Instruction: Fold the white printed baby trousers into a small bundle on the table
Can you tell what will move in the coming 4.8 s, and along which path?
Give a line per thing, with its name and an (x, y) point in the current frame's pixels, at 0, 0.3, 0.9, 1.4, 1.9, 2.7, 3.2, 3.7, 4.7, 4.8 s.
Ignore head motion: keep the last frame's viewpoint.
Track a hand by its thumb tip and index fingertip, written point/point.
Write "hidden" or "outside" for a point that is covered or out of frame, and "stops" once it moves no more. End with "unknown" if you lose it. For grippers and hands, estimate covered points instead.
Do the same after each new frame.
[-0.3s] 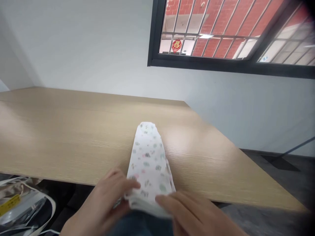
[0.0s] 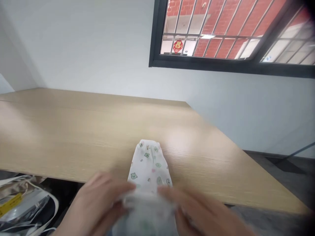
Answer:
white printed baby trousers: (151, 164) (152, 164) (154, 167) (154, 167) (151, 171) (152, 162) (152, 164) (152, 169) hidden hidden

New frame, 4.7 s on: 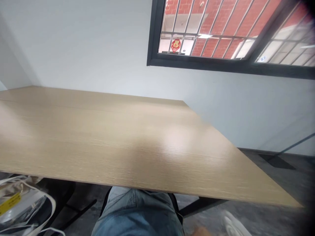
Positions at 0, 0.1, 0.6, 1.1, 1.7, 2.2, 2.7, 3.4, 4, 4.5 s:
white printed baby trousers: hidden hidden (247, 198) (143, 168) (146, 140) (146, 140) (146, 140) (146, 140) (146, 142) (125, 157)

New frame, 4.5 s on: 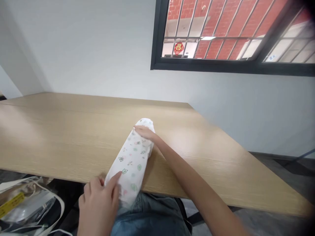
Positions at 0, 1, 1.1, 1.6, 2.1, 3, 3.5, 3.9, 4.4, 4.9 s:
white printed baby trousers: (132, 161) (157, 164) (157, 165) (157, 165) (159, 185) (162, 166) (162, 166) (159, 169) (162, 163) (162, 163)
left hand: (113, 184)/(118, 174) (153, 218)/(160, 194) (143, 210)/(157, 189) (134, 183)/(151, 180) (135, 207)/(144, 192) (171, 158)/(177, 155) (165, 138)/(166, 132) (148, 203)/(157, 167) (149, 155)/(147, 154) (157, 168)/(156, 152)

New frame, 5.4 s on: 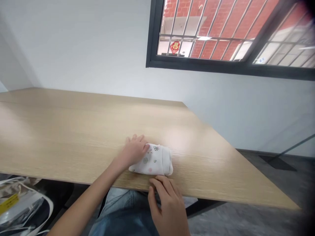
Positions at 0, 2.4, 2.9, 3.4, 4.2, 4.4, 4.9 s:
white printed baby trousers: (154, 160) (250, 205) (151, 161) (125, 167) (144, 137) stops
left hand: (147, 145)/(148, 144) (208, 163)/(230, 168) (110, 137)/(122, 140) (98, 144)/(110, 141) (134, 126)/(133, 122) (133, 124)/(132, 121) (133, 120)/(131, 116)

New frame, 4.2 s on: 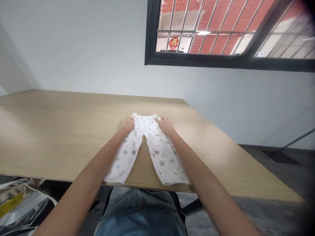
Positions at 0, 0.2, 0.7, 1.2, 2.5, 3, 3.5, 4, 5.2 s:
white printed baby trousers: (146, 136) (146, 135) (145, 134) (145, 134) (145, 134) (145, 134) (140, 138) (124, 148) (148, 158)
left hand: (136, 125)/(134, 121) (134, 123)/(133, 120) (134, 119)/(132, 115) (127, 150)/(129, 147) (188, 175)/(181, 159) (194, 185)/(191, 175) (159, 165)/(160, 172) (109, 173)/(114, 167) (124, 188)/(151, 182)
right hand: (161, 124)/(155, 120) (161, 124)/(155, 119) (163, 122)/(157, 120) (123, 141)/(116, 141) (151, 131)/(150, 123) (160, 122)/(161, 112) (154, 107)/(150, 110) (125, 120)/(123, 122) (134, 149)/(136, 142)

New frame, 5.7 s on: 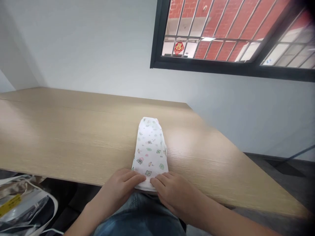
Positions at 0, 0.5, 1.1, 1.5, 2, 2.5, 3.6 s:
white printed baby trousers: (150, 155) (148, 178) (151, 152) (148, 157) (148, 157) (151, 173) (154, 157)
left hand: (132, 180)/(146, 180) (121, 202)/(134, 184) (142, 135)/(140, 132) (156, 150)/(162, 147) (153, 134)/(155, 127) (132, 207)/(146, 175) (138, 160)/(141, 149)
right hand: (161, 193)/(153, 188) (170, 211)/(144, 194) (153, 131)/(148, 133) (140, 166)/(139, 153) (143, 189)/(139, 171) (169, 202)/(157, 174) (177, 160)/(174, 156)

